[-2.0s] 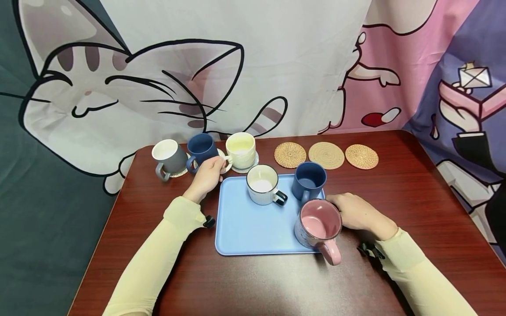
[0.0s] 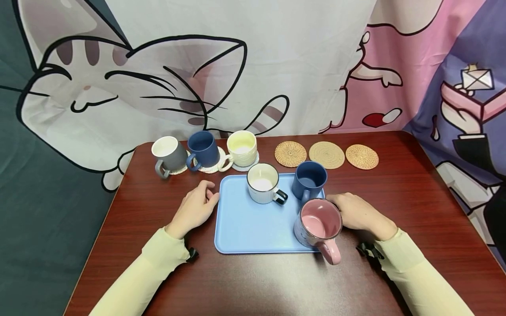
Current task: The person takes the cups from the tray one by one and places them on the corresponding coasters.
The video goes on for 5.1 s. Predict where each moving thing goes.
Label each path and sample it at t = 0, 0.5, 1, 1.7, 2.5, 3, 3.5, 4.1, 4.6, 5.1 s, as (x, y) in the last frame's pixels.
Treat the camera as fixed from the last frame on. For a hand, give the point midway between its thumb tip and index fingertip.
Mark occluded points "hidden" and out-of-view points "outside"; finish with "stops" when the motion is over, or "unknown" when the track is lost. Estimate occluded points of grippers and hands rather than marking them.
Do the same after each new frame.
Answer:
left hand: (215, 190) (218, 202) (219, 208) (217, 215) stops
right hand: (324, 214) (324, 214) (324, 214) (324, 214) (327, 215) (338, 224) (346, 250) (331, 261) (330, 261) (338, 264)

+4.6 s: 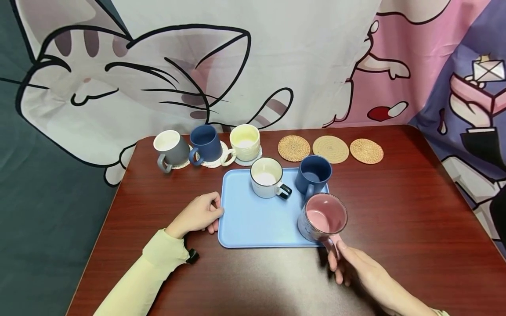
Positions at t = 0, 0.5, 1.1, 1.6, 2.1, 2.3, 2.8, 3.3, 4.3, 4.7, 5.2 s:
large pink patterned mug: (323, 219) (322, 221) (325, 221) (330, 221) (351, 207) (358, 200) (368, 177) (377, 156) (381, 137) stops
right hand: (335, 257) (343, 260) (350, 259) (359, 259) (378, 243) (387, 236) (394, 203) (401, 175) (401, 147) (399, 145) (401, 151)

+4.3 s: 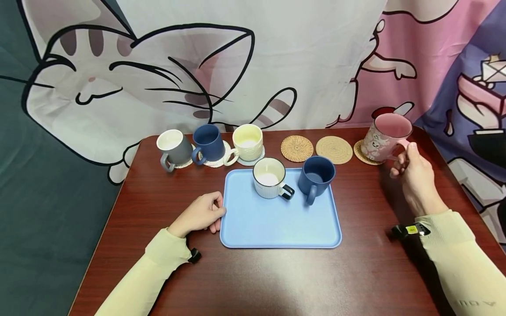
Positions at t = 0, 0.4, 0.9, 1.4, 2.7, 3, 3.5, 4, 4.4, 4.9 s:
right hand: (406, 149) (404, 146) (407, 152) (406, 153) (387, 175) (354, 191) (324, 201) (309, 198) (305, 198) (316, 204)

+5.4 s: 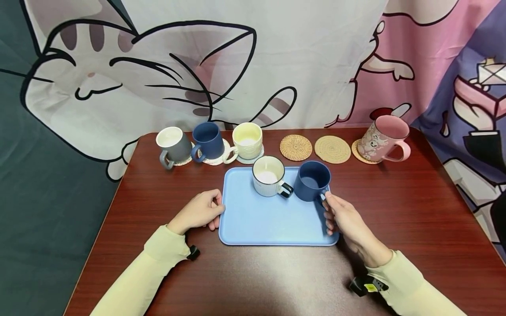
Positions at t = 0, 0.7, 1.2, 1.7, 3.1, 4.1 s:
dark blue mug: (312, 181) (320, 168) (334, 149) (339, 140) stops
right hand: (326, 202) (336, 188) (348, 168) (353, 156) stops

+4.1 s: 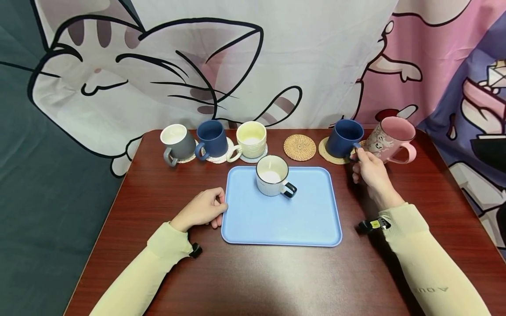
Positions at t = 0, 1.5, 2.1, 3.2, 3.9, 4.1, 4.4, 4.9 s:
white enamel mug with black rim and handle: (273, 176) (273, 176) (273, 176) (273, 175) (273, 176) (273, 177) (275, 175) (286, 157)
right hand: (356, 154) (326, 177) (299, 186) (288, 194) (292, 192) (292, 193) (295, 190) (304, 173)

